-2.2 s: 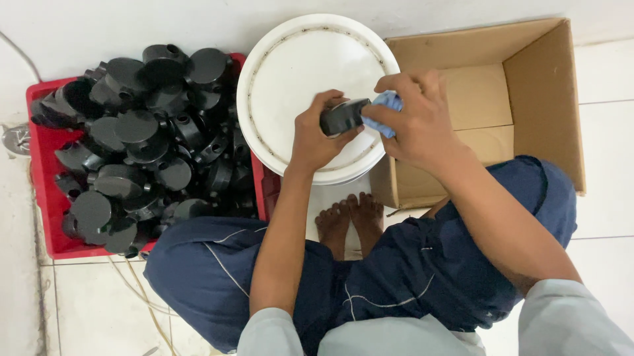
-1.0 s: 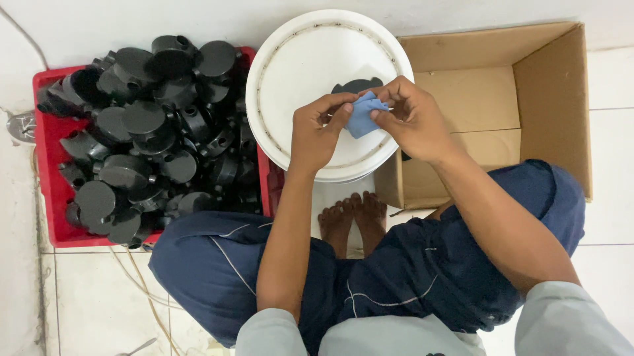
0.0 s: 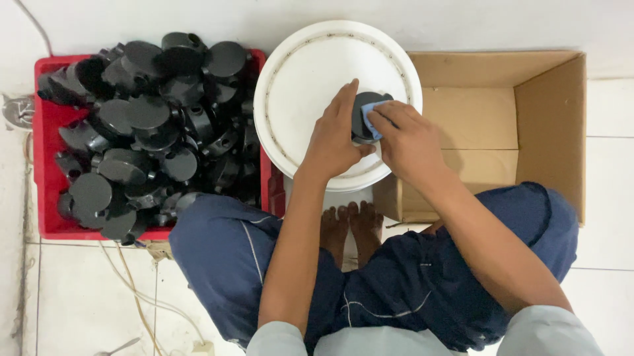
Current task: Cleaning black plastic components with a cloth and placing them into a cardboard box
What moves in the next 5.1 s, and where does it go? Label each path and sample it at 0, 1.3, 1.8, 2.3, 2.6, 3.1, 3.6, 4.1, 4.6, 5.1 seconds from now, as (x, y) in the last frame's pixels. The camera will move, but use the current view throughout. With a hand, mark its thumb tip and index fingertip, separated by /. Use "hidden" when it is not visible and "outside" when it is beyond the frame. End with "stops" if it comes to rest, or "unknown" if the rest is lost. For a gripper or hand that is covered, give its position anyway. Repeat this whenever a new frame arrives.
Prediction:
small blue cloth: (375, 119) (373, 128) (364, 112) (370, 105) (353, 123) (385, 115) (364, 107) (361, 132) stops
left hand: (372, 153)/(356, 83) (365, 150)/(345, 92) (368, 153)/(347, 99) (363, 150)/(345, 96) (361, 151)/(345, 96) (367, 147)/(345, 94) (363, 149)/(345, 95) (359, 149)/(346, 96) (354, 151)/(347, 96) (360, 153)/(348, 95)
right hand: (383, 130)/(369, 116) (385, 139)/(368, 131) (376, 128)/(358, 114) (382, 117)/(365, 106) (361, 140)/(345, 130) (391, 131)/(377, 118) (373, 121)/(360, 114) (366, 145)/(354, 139) (360, 144)/(351, 142) (368, 142)/(354, 136)

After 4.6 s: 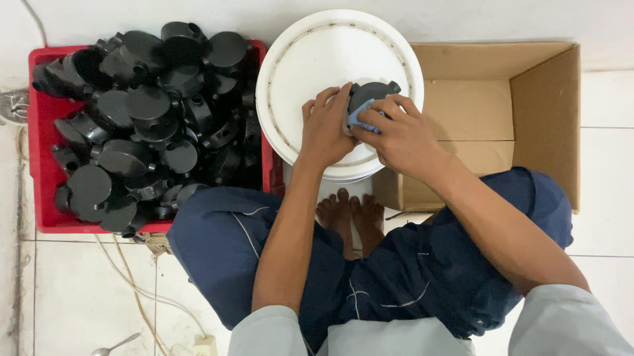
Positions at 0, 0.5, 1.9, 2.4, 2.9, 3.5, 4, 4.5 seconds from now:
small blue cloth: (364, 117) (363, 118) (360, 105) (363, 112) (366, 116) (377, 128) (379, 111) (373, 95)
right hand: (364, 132)/(355, 131) (372, 131)/(358, 125) (366, 122)/(353, 114) (369, 127)/(357, 122) (372, 128)/(358, 122) (379, 141)/(369, 136) (384, 124)/(371, 113) (381, 108)/(363, 97)

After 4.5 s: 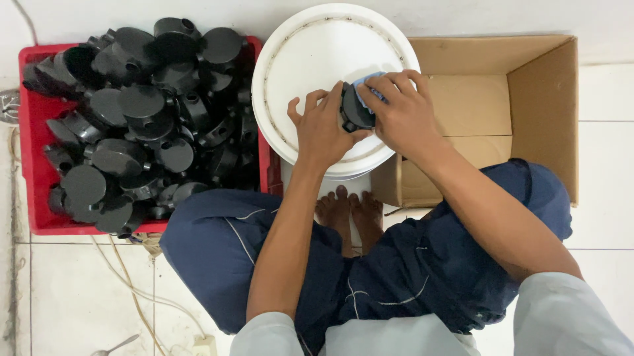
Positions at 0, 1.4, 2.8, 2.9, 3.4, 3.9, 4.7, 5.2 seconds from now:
small blue cloth: (371, 89) (374, 90) (364, 93) (371, 89) (363, 113) (366, 89) (361, 94) (361, 95)
right hand: (379, 103)/(361, 91) (389, 98)/(367, 83) (372, 106)/(356, 96) (380, 99)/(365, 88) (379, 133)/(359, 121) (375, 108)/(359, 93) (374, 113)/(354, 101) (377, 112)/(355, 99)

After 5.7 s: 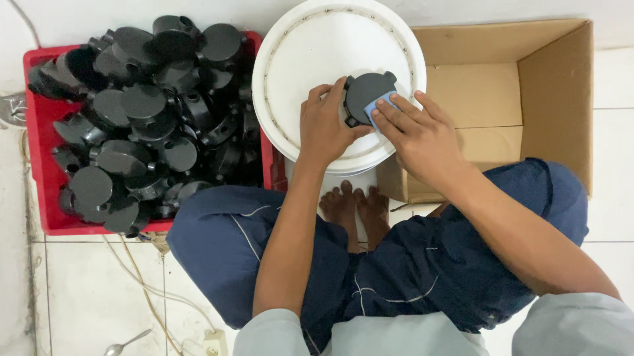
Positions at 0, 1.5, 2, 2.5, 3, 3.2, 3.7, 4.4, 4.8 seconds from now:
small blue cloth: (380, 109) (359, 98) (374, 84) (360, 106) (369, 87) (361, 101) (376, 83) (362, 103) (360, 107)
right hand: (397, 130)/(375, 115) (375, 119)/(351, 109) (386, 101)/(368, 87) (373, 124)/(354, 114) (376, 106)/(361, 93) (373, 120)/(354, 110) (395, 106)/(370, 84) (378, 121)/(357, 111) (377, 126)/(354, 114)

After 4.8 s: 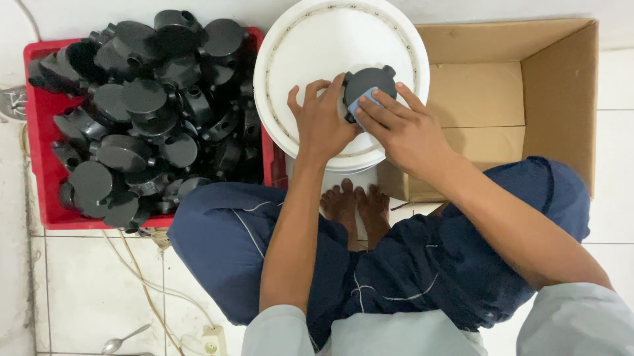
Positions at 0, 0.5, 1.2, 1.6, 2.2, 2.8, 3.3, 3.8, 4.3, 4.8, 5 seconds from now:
small blue cloth: (364, 105) (361, 96) (361, 97) (358, 85) (366, 94) (371, 103) (373, 99) (373, 79) (373, 104) (347, 88) (357, 104)
left hand: (362, 127)/(342, 77) (366, 127)/(338, 68) (367, 123)/(336, 70) (372, 121)/(339, 71) (367, 125)/(339, 69) (367, 123)/(335, 69) (371, 122)/(335, 70) (373, 124)/(336, 71) (372, 121)/(336, 69) (367, 123)/(329, 64) (362, 119)/(331, 66)
right hand: (380, 124)/(357, 112) (372, 114)/(354, 104) (377, 111)/(354, 101) (374, 98)/(353, 86) (377, 109)/(359, 96) (381, 121)/(364, 110) (394, 117)/(369, 102) (393, 96)/(367, 79) (393, 118)/(369, 106) (364, 104)/(340, 93) (379, 120)/(350, 112)

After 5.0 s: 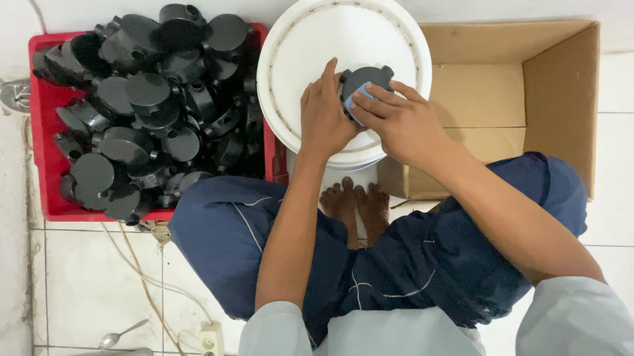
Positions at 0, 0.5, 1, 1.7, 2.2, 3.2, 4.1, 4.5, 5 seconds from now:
small blue cloth: (360, 99) (359, 97) (384, 96) (378, 82) (357, 94) (375, 72) (395, 87) (385, 92) (379, 95)
left hand: (365, 114)/(334, 61) (365, 128)/(346, 70) (370, 124)/(345, 69) (376, 122)/(344, 68) (362, 114)/(343, 66) (377, 118)/(343, 67) (347, 68)/(341, 116) (345, 79)/(332, 113) (370, 128)/(340, 75)
right hand: (381, 115)/(353, 107) (375, 116)/(351, 109) (396, 116)/(378, 101) (398, 100)/(375, 82) (376, 109)/(349, 101) (389, 91)/(370, 71) (413, 99)/(393, 75) (405, 105)/(384, 85) (387, 108)/(374, 97)

